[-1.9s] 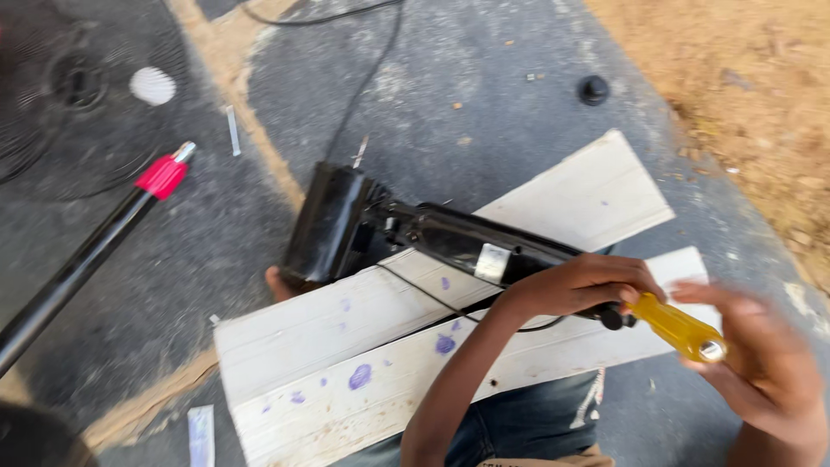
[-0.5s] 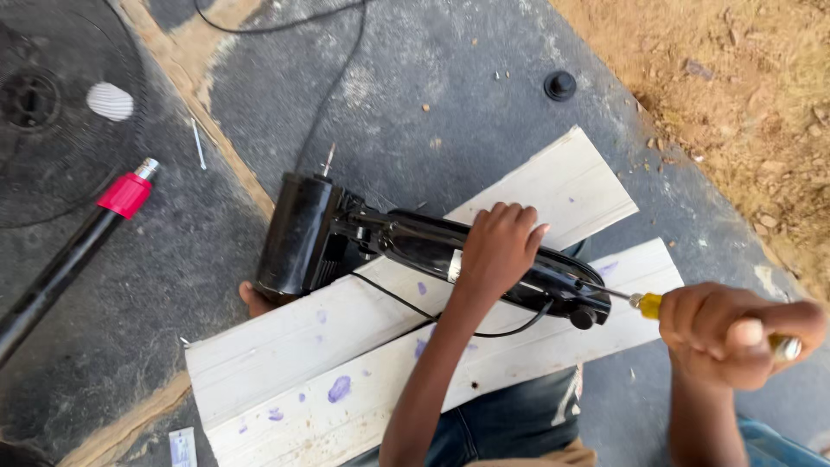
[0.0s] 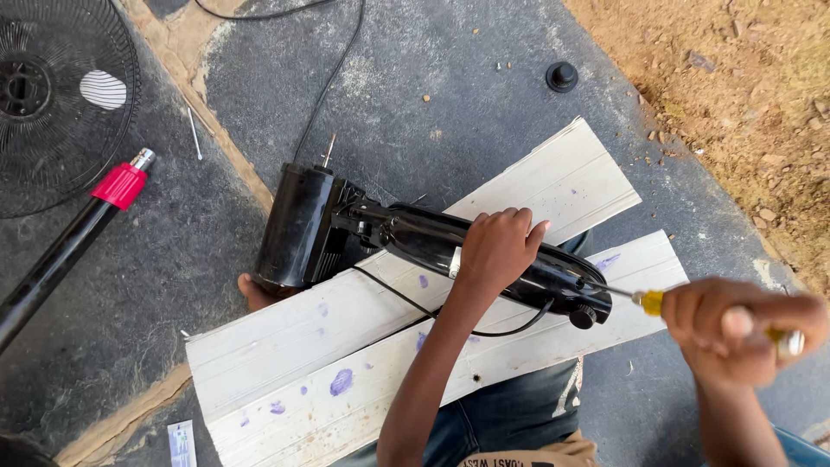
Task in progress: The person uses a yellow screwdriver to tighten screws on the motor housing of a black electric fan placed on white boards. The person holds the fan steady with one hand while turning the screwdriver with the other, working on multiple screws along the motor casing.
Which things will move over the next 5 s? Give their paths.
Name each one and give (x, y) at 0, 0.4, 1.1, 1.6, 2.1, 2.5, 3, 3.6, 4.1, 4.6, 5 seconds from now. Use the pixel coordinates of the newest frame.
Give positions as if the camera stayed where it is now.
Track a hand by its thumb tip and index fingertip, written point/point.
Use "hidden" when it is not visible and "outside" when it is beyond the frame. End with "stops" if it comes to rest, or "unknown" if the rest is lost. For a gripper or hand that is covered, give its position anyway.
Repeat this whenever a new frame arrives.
yellow screwdriver: (674, 307) (667, 317) (661, 319) (649, 317) (628, 326) (549, 263) (607, 286) (600, 318) (625, 307) (621, 297) (630, 311)
left hand: (545, 223)/(520, 238) (547, 223)/(522, 240) (545, 222)/(522, 239) (546, 222)/(522, 240) (546, 221)/(522, 236) (548, 221)/(524, 235) (546, 222)/(522, 235) (548, 223)/(525, 237) (589, 307)/(612, 273) (599, 304)/(626, 273) (594, 301)/(614, 275)
right hand: (729, 321)/(751, 323) (710, 335)/(726, 336) (709, 339)/(728, 339) (686, 335)/(699, 337) (609, 319)/(621, 334) (516, 258)/(534, 269) (574, 265)/(589, 274) (597, 332)/(574, 302) (592, 326)/(653, 292) (594, 308)/(642, 287) (598, 296)/(621, 315)

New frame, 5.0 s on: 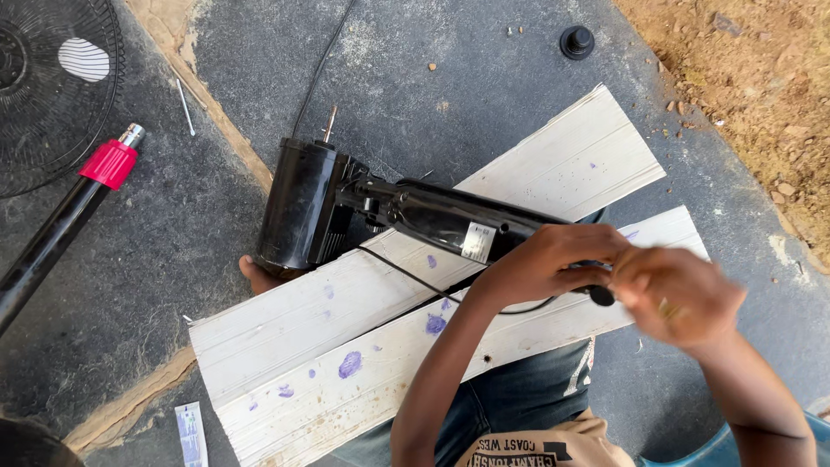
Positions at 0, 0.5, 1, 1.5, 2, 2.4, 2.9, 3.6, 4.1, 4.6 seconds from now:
yellow screwdriver: (654, 297) (681, 258) (687, 244) (642, 279) (637, 297) (630, 294) (630, 291) (618, 325) (581, 303) (614, 272)
left hand: (611, 286)/(633, 260) (632, 279)/(638, 260) (637, 279)/(644, 257) (608, 278)/(644, 259) (605, 288)/(638, 272) (603, 286)/(635, 270) (603, 283)/(636, 265) (582, 339)/(620, 302) (570, 300)/(593, 275) (599, 280)/(612, 262)
right hand: (622, 282)/(643, 300) (682, 227)/(680, 227) (685, 213)/(717, 211) (655, 292)/(661, 249) (633, 327)/(649, 274) (629, 326)/(646, 275) (626, 317)/(643, 264) (608, 386)/(623, 329) (611, 322)/(568, 272) (599, 288)/(622, 239)

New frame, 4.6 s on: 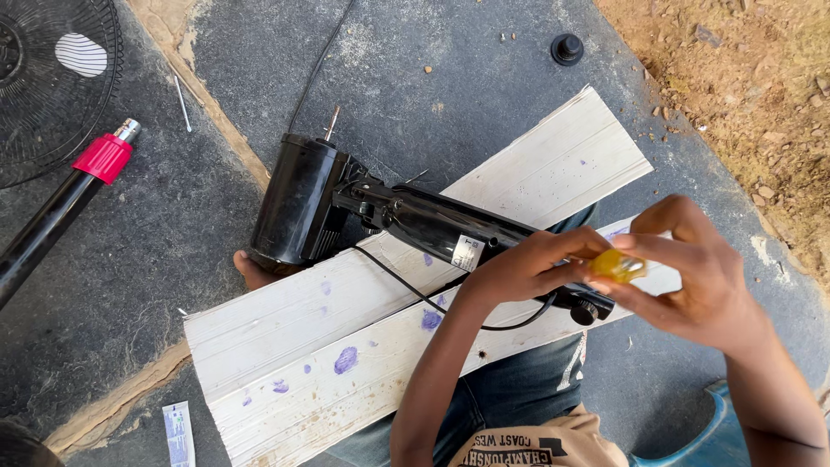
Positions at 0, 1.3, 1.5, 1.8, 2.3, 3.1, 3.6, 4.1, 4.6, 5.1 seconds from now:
yellow screwdriver: (612, 266) (636, 305) (648, 300) (645, 315) (632, 275) (663, 315) (647, 326) (677, 310) (688, 307) (678, 303)
left hand: (596, 276)/(609, 258) (604, 308)/(627, 271) (617, 303)/(643, 279) (606, 291)/(629, 287) (600, 282)/(625, 260) (615, 291)/(630, 281) (577, 317)/(588, 250) (561, 245)/(543, 239) (554, 242)/(538, 240) (555, 235)/(537, 239)
right hand: (597, 283)/(621, 233) (634, 349)/(653, 292) (612, 323)/(675, 271) (661, 351)/(630, 303) (579, 263)/(644, 236) (651, 369)/(641, 328) (699, 382)/(648, 372) (770, 333)/(714, 361) (810, 339)/(738, 360) (798, 361)/(724, 365)

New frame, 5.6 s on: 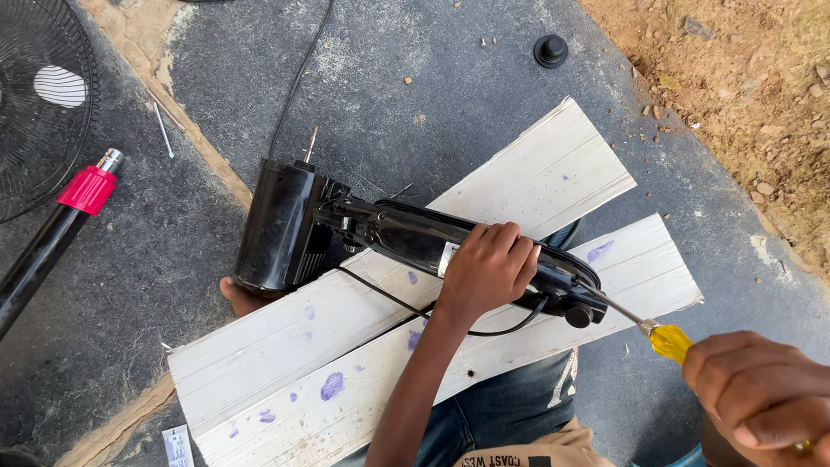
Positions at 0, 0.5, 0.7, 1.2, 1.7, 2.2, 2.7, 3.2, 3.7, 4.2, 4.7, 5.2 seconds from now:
yellow screwdriver: (682, 350) (659, 343) (646, 340) (632, 337) (631, 334) (660, 328) (644, 324) (635, 328) (615, 317) (615, 345) (636, 336) (605, 329)
left hand: (537, 248)/(519, 253) (536, 248)/(519, 248) (536, 246)/(519, 250) (536, 247)/(517, 251) (537, 247)/(516, 250) (536, 246)/(519, 247) (535, 245)/(518, 246) (535, 243)/(518, 247) (542, 248)/(523, 249) (555, 290)/(557, 279) (596, 312)/(597, 297) (588, 316)/(593, 295)
right hand: (802, 437)/(750, 424) (757, 403)/(706, 424) (722, 403)/(682, 417) (712, 402)/(656, 406) (719, 398)/(653, 393) (742, 421)/(713, 402) (731, 374)/(677, 384) (727, 383)/(645, 386) (592, 330)/(617, 327) (607, 387)/(592, 339) (628, 423)/(606, 342) (561, 355)/(575, 300)

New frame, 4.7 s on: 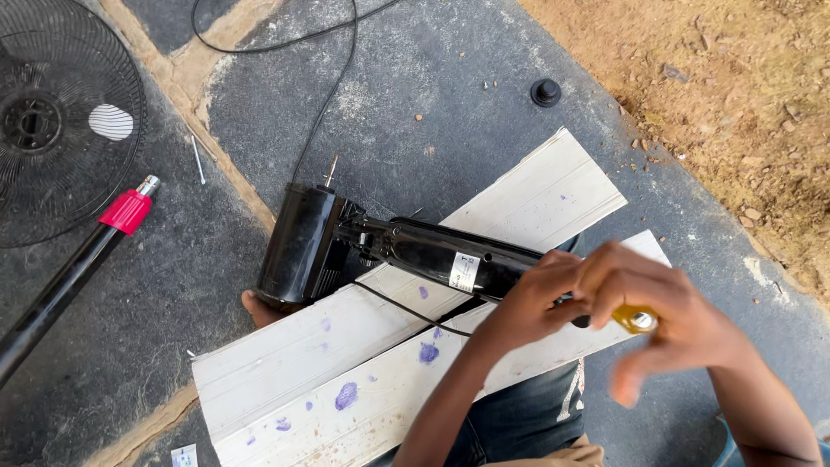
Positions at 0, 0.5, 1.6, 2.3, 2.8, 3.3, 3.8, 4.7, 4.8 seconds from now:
yellow screwdriver: (628, 314) (599, 312) (598, 296) (640, 341) (626, 301) (627, 305) (610, 295) (602, 308) (605, 307)
left hand: (595, 309)/(595, 294) (587, 314)/(591, 295) (590, 317)/(596, 276) (604, 326)/(605, 298) (592, 299)/(606, 276) (589, 311)/(597, 291) (592, 303)/(590, 273) (589, 311)/(590, 274) (589, 311)/(589, 273)
right hand: (626, 397)/(601, 321) (561, 339)/(571, 286) (589, 325)/(610, 284) (708, 391)/(641, 357) (701, 293)/(638, 323) (670, 253)/(643, 338) (602, 273)/(593, 293) (636, 332)/(588, 319) (636, 326)/(590, 318)

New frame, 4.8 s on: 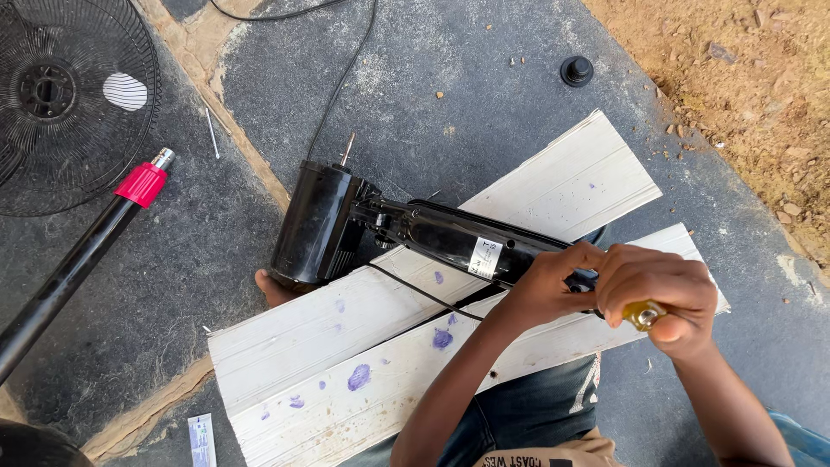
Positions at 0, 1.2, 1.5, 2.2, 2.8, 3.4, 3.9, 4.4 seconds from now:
yellow screwdriver: (634, 309) (679, 317) (652, 322) (675, 312) (673, 305) (667, 320) (659, 294) (683, 305)
left hand: (613, 309)/(615, 270) (634, 313)/(637, 287) (624, 309)/(627, 287) (623, 302)/(632, 279) (624, 302)/(633, 282) (640, 318)/(636, 291) (649, 324)/(652, 298) (646, 313)/(655, 279)
right hand: (670, 332)/(616, 319) (699, 311)/(663, 315) (662, 299)/(657, 339) (703, 304)/(674, 317) (703, 280)/(687, 336) (732, 304)/(676, 350) (686, 372)/(710, 356) (673, 299)/(693, 318)

